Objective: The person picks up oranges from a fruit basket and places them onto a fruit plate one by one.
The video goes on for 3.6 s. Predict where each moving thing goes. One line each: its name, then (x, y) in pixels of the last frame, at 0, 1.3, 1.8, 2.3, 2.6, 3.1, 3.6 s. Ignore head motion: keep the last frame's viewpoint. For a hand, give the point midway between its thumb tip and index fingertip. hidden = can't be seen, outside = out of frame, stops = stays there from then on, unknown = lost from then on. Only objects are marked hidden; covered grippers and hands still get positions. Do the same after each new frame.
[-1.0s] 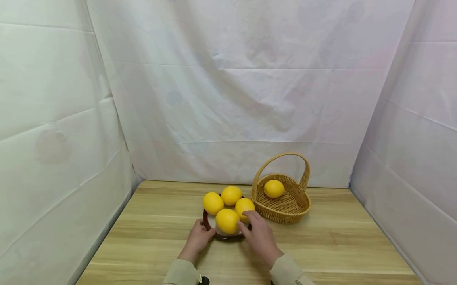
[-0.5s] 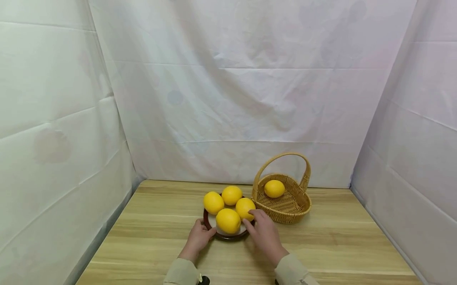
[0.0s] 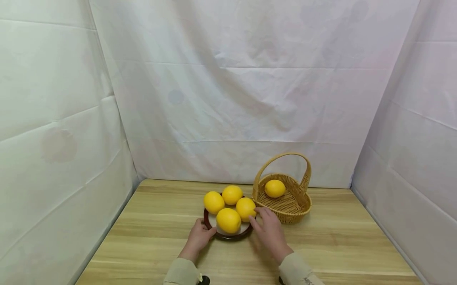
right hand: (252, 216) (265, 207) (266, 205) (267, 203) (268, 202) (271, 199) (273, 195)

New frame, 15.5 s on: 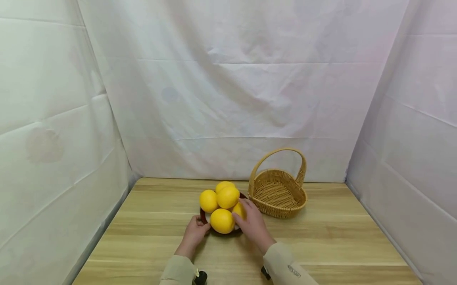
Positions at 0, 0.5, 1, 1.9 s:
right hand: (236, 207) (242, 216) (251, 222) (264, 230)

